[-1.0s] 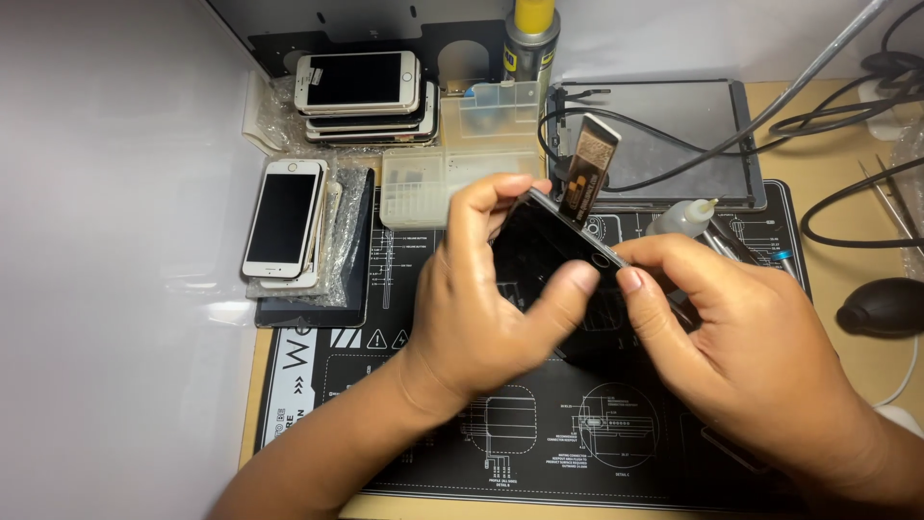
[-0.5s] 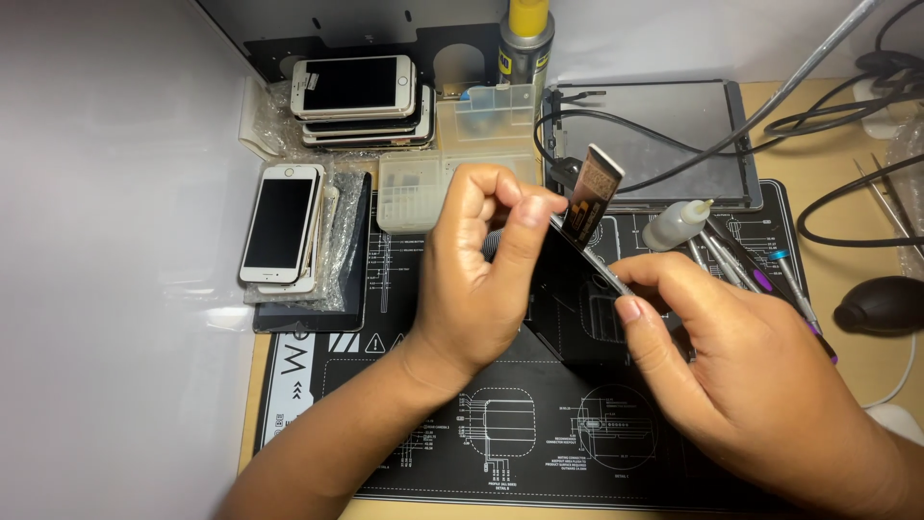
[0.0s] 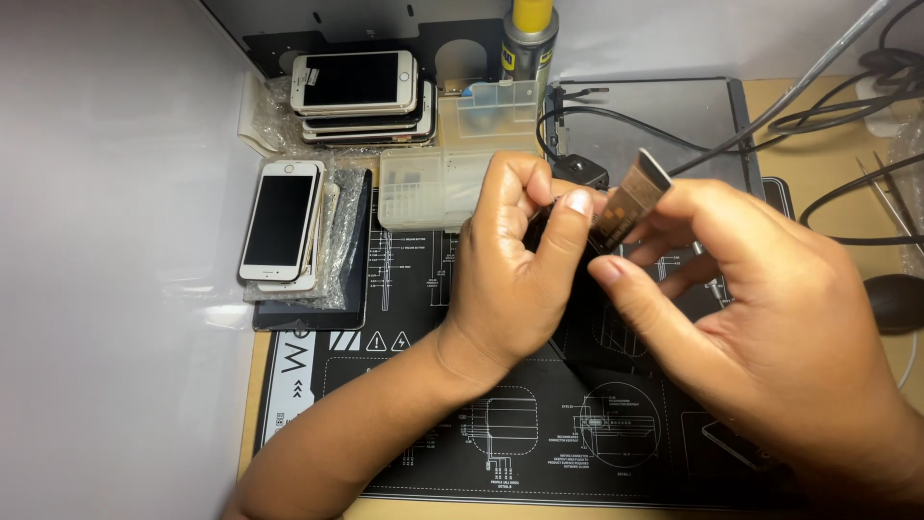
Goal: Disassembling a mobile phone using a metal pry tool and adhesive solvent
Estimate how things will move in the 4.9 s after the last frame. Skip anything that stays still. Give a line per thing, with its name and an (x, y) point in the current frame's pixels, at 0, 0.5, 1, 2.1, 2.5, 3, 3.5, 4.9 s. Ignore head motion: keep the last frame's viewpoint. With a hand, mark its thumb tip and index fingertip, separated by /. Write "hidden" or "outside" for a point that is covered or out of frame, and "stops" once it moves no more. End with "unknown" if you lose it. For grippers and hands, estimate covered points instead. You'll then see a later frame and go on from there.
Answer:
black mobile phone: (589, 296) (583, 339) (568, 289) (509, 277) (521, 279) (522, 282) (518, 275) (515, 276)
flat metal pry tool: (631, 199) (667, 332) (739, 327) (715, 322) (715, 329) (712, 334) (706, 327) (695, 336)
left hand: (577, 198)/(547, 203) (585, 248)/(553, 264) (642, 248)/(603, 266) (680, 297)/(652, 289) (691, 295)/(661, 295) (670, 313)/(654, 301) (652, 297)/(645, 282) (647, 301)/(646, 283)
right hand: (607, 271)/(643, 256) (618, 319)/(622, 295) (659, 320)/(667, 291) (647, 316)/(669, 308) (658, 318)/(666, 296) (661, 324)/(661, 314) (655, 317)/(657, 307) (649, 320)/(648, 316)

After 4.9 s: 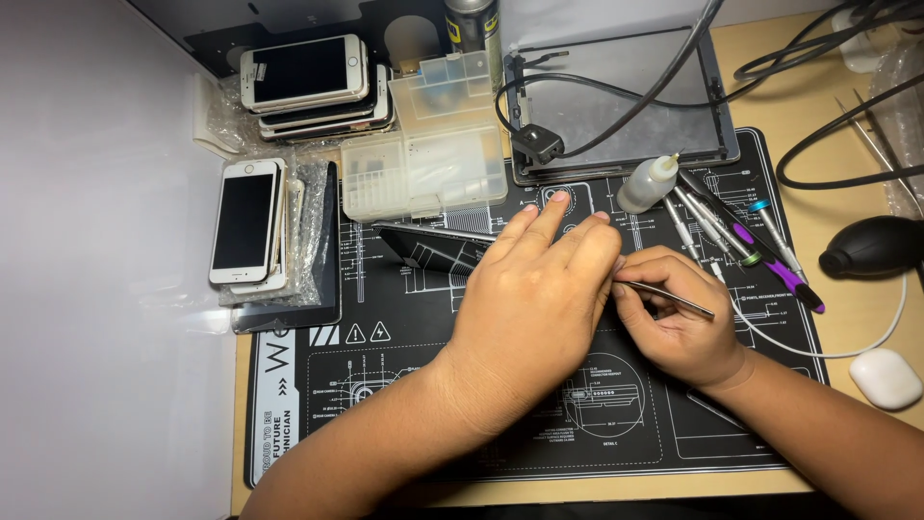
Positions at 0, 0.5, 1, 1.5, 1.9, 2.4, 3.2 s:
flat metal pry tool: (667, 298) (665, 296) (667, 293) (673, 293) (675, 293) (676, 289) (673, 265)

